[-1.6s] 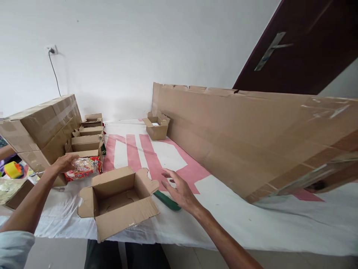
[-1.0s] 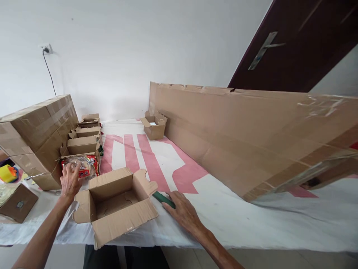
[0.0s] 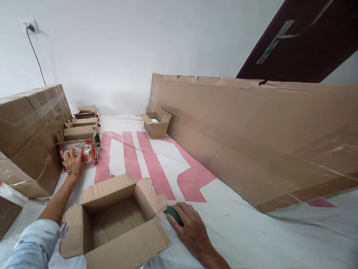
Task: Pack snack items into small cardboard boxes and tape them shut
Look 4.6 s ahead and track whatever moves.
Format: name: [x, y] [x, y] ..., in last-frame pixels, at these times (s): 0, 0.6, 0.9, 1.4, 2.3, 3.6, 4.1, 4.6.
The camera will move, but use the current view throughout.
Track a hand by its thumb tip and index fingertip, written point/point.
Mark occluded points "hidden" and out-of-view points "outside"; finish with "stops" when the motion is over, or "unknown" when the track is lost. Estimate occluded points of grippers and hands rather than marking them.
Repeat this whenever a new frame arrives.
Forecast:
red snack packet: [79, 153] [78, 160] [76, 168] stops
empty open cardboard box: [116, 222] [116, 222] [116, 222] [121, 223] [84, 177] [77, 164] [82, 172] [82, 172]
green utility knife: [173, 214] [172, 213] [171, 214] [174, 218] [168, 214] [193, 198] [222, 211] [219, 210]
left hand: [84, 161]/[82, 150] [79, 166]/[80, 154] [73, 170]/[76, 161] [97, 256]/[90, 207] [60, 192]/[61, 192] [72, 180]/[69, 169] [78, 240]/[80, 210] [89, 244]/[89, 234]
right hand: [169, 213]/[170, 210] [170, 214]/[171, 214] [170, 214]/[173, 216] [171, 217]/[173, 215] [170, 216]/[171, 215] [194, 203]/[196, 201] [187, 196]/[184, 184] [166, 181]/[165, 180]

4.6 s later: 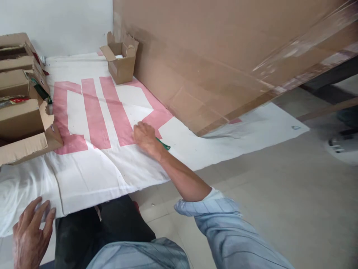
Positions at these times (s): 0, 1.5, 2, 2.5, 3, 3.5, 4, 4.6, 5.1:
green utility knife: [162, 144] hidden [136, 150] [136, 149] [134, 151] [140, 152] stops
left hand: [53, 209]/[53, 201] outside outside unknown

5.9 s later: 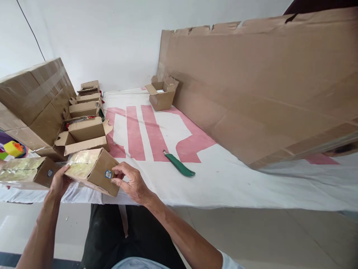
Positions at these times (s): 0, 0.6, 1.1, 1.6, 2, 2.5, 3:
small cardboard box with yellowish tape: [92, 171] [92, 173] [93, 172] [105, 168] [132, 169] stops
left hand: [70, 165]/[75, 165] [71, 166]/[75, 165] [71, 165]/[74, 165] [82, 166]/[85, 164] [111, 189]/[105, 165] [116, 179]/[113, 171] [113, 174]/[114, 174]
right hand: [111, 179]/[111, 173] [109, 178]/[107, 175] [114, 180]/[106, 176] [116, 185]/[128, 153] [158, 174]/[149, 159] [164, 163]/[155, 157] [164, 163]/[153, 158]

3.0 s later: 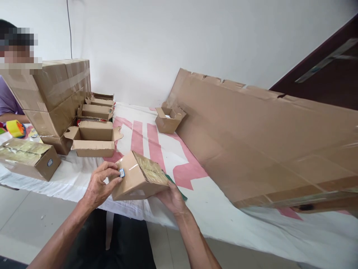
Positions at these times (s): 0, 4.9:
left hand: [121, 177]/[122, 177] [46, 147]/[45, 145]

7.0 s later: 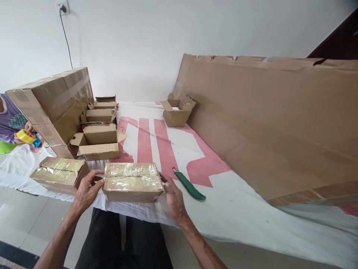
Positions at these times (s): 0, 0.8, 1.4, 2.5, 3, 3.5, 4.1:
green utility knife: [189, 186] [189, 186] [189, 186] [189, 186] [183, 180] [151, 173] [131, 180]
left hand: [105, 180]/[105, 174] [109, 183]/[106, 182] [105, 185]/[107, 189] [106, 183]/[114, 181] unknown
right hand: [165, 182]/[156, 173] [144, 178]/[140, 165] [113, 174]/[104, 171] [112, 176]/[105, 179] [184, 183]/[188, 184] [156, 173]/[151, 174] [133, 180]/[131, 184]

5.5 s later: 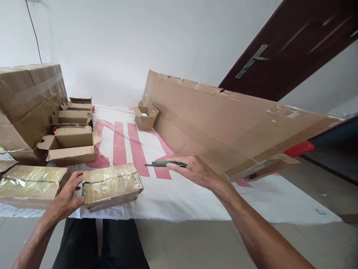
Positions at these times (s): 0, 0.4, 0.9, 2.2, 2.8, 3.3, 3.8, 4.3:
green utility knife: [155, 174] [154, 183] hidden [160, 190] stops
small cardboard box with yellowish tape: [112, 187] [113, 188] [114, 191] [113, 197] [115, 196] [114, 194] [112, 187] [111, 185]
left hand: [89, 196]/[95, 179] [89, 192]/[94, 175] [95, 205]/[90, 166] [90, 188]/[97, 174] [78, 185]/[88, 181] [97, 203]/[92, 180] [97, 202]/[92, 202] [96, 202]/[91, 207]

